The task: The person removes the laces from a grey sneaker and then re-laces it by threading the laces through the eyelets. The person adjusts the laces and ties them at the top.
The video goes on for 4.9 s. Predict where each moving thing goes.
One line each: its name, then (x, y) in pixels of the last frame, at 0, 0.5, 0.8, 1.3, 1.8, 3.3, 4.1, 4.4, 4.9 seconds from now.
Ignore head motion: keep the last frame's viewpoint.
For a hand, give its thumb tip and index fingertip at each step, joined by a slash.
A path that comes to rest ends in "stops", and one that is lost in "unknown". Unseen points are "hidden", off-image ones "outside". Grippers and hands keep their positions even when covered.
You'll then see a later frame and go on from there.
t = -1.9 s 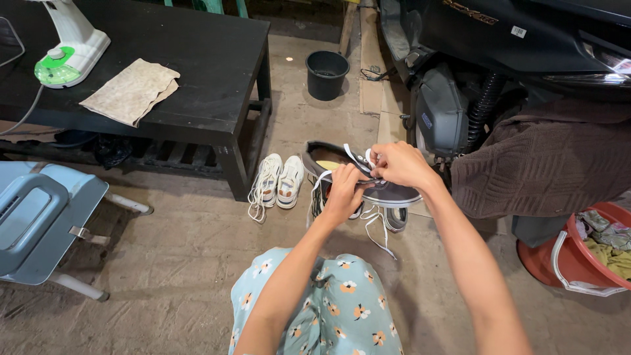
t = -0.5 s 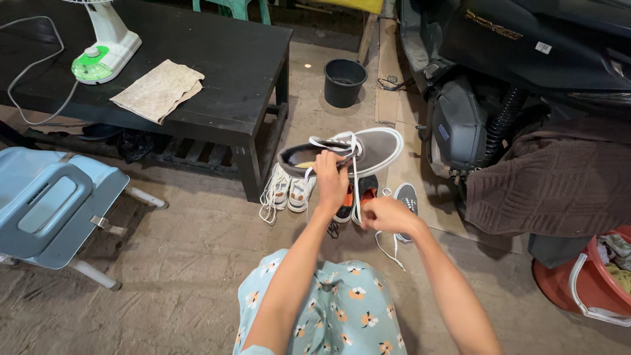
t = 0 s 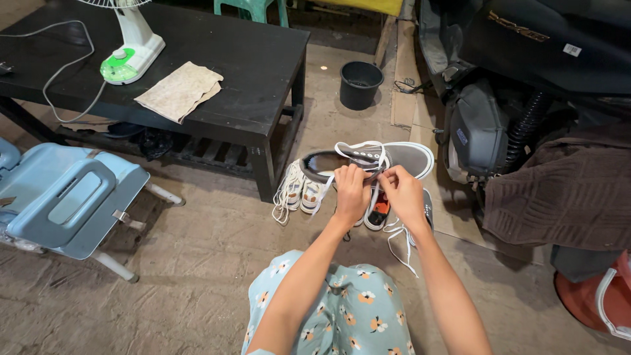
grey sneaker with white sole: (369, 162) (356, 157) (362, 160) (357, 157) (361, 159) (366, 162) (384, 164) stops
white shoelace: (371, 161) (364, 177) (366, 167) (365, 174) (372, 175) (379, 169) (394, 184) (398, 173) (400, 174)
left hand: (367, 181)/(367, 176) (357, 175)/(355, 170) (364, 178)/(363, 173) (359, 174)/(357, 171) (360, 178)/(360, 173) (374, 181)/(372, 176) (394, 189)/(357, 149) (394, 190)/(359, 148) (397, 196)/(363, 149)
right hand: (380, 176)/(383, 179) (369, 195)/(374, 189) (376, 185)/(381, 185) (373, 178)/(377, 175) (374, 200)/(381, 201) (379, 170)/(384, 176) (401, 167)/(403, 166) (408, 161)/(405, 169) (407, 161)/(402, 172)

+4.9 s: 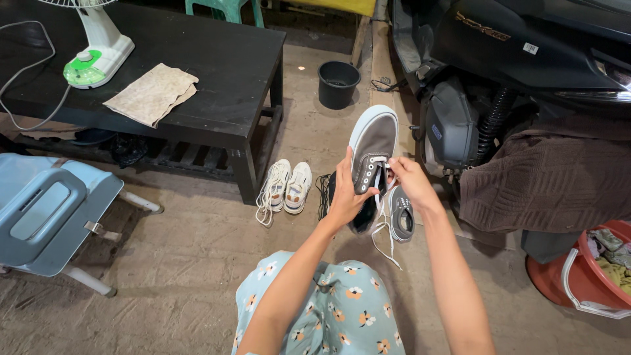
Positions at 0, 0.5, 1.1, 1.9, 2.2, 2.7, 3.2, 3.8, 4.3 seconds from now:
grey sneaker with white sole: (372, 163) (360, 157) (359, 157) (366, 161) (365, 163) (369, 161) stops
white shoelace: (384, 172) (377, 162) (372, 167) (355, 185) (371, 186) (371, 185) (358, 186) (360, 183) (371, 180)
left hand: (381, 192)/(347, 148) (375, 183)/(334, 145) (370, 181)/(332, 147) (367, 187)/(355, 164) (370, 184)/(355, 165) (371, 185)/(358, 164) (367, 189)/(359, 164) stops
right hand: (390, 158)/(385, 169) (370, 177)/(376, 172) (374, 181)/(378, 176) (359, 200)/(354, 187) (391, 173)/(393, 168) (377, 174)/(380, 169) (364, 185)/(365, 177) (374, 176)/(379, 166) (374, 167)/(378, 166)

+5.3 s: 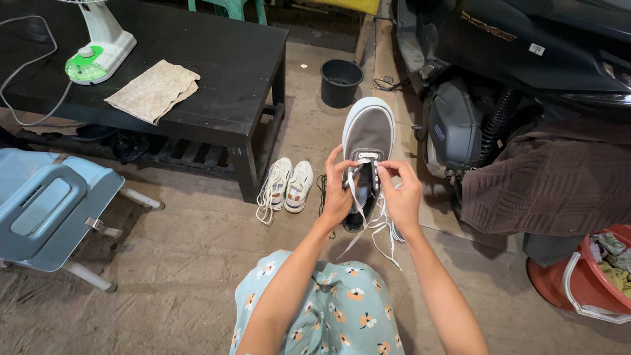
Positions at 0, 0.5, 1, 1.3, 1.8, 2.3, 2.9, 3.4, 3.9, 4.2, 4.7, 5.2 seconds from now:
white shoelace: (355, 182) (354, 178) (354, 181) (358, 180) (360, 182) (364, 183) (373, 184) (365, 186) stops
left hand: (359, 176)/(355, 162) (354, 177)/(350, 163) (354, 181)/(355, 165) (352, 185)/(358, 165) (357, 186)/(356, 168) (359, 183)/(359, 163) (357, 188)/(370, 173) (353, 187)/(358, 162) (351, 188)/(354, 160) (350, 183)/(351, 160) (352, 190)/(356, 164) (353, 186)/(353, 159)
right hand: (380, 169)/(383, 165) (367, 176)/(377, 164) (378, 169)/(382, 161) (377, 170)/(380, 162) (378, 171)/(373, 162) (372, 173)/(375, 167) (378, 178)/(379, 168) (368, 178)/(373, 173) (370, 176)/(369, 165) (360, 183)/(363, 178) (371, 177)/(370, 168) (367, 188)/(367, 171)

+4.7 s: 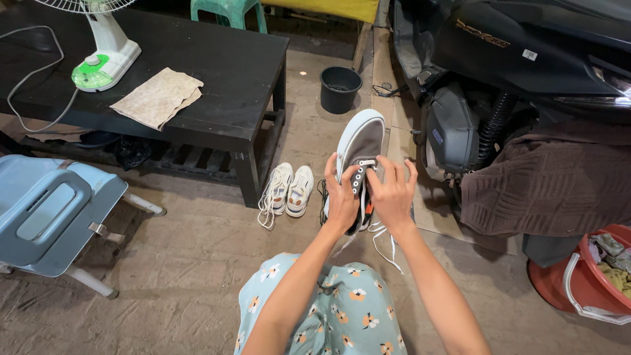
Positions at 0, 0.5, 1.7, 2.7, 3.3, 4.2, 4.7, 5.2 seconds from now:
grey sneaker with white sole: (360, 163) (356, 163) (343, 157) (348, 158) (352, 158) (350, 154) (355, 160) (349, 156)
white shoelace: (363, 187) (362, 187) (349, 178) (348, 188) (355, 184) (356, 182) (357, 196) (365, 196)
left hand: (353, 191)/(356, 166) (354, 187)/(353, 161) (342, 175)/(338, 148) (349, 176)/(343, 151) (351, 182)/(348, 156) (349, 174)/(345, 150) (353, 182)/(349, 156) (349, 168)/(343, 149)
right hand: (371, 178)/(370, 169) (367, 189)/(367, 172) (348, 196)/(350, 192) (355, 197)/(354, 191) (367, 176)/(360, 161) (363, 175)/(359, 162) (362, 189)/(363, 185) (395, 167)/(387, 144)

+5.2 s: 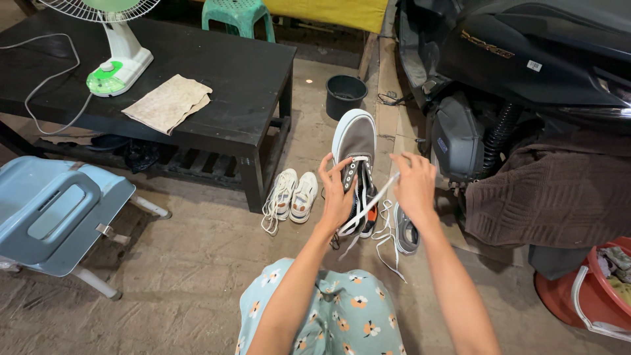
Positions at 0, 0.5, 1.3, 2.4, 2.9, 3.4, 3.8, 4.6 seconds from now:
grey sneaker with white sole: (354, 166) (356, 165) (358, 168) (372, 192) (369, 191) (351, 186) (366, 197) (349, 185)
white shoelace: (370, 205) (357, 212) (368, 180) (396, 155) (391, 150) (389, 158) (373, 166) (356, 187)
left hand: (355, 177)/(349, 158) (357, 181)/(350, 162) (356, 181)/(352, 163) (373, 198)/(363, 197) (371, 194)/(352, 192) (360, 182)/(352, 181) (380, 198)/(375, 189) (354, 174)/(351, 176)
right hand: (400, 177)/(392, 155) (358, 183)/(362, 177) (378, 178)/(377, 173) (417, 129)/(404, 125) (407, 155)/(405, 155) (405, 166)/(398, 167) (376, 150)/(371, 152) (368, 200)/(370, 200)

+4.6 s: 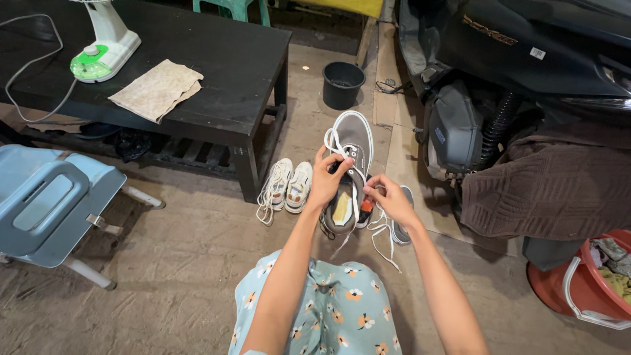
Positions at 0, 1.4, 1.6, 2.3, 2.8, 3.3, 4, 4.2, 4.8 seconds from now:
grey sneaker with white sole: (346, 173) (361, 177) (363, 176) (365, 176) (363, 172) (360, 173) (359, 169) (349, 159) (352, 158)
white shoelace: (353, 175) (371, 159) (374, 159) (373, 162) (374, 163) (369, 164) (367, 166) (356, 161) (364, 151)
left hand: (351, 162)/(348, 163) (367, 187)/(355, 181) (371, 190)/(354, 183) (376, 193)/(355, 185) (369, 191)/(360, 182) (358, 180)/(363, 175) (356, 173)/(351, 158) (347, 163)/(336, 146) (353, 165)/(342, 148)
right hand: (365, 188)/(367, 188) (382, 167)/(381, 158) (381, 166)/(383, 161) (376, 168)/(382, 166) (373, 178)/(379, 169) (377, 180)/(377, 165) (370, 183)/(368, 176) (345, 204)/(344, 198) (364, 166)/(367, 161)

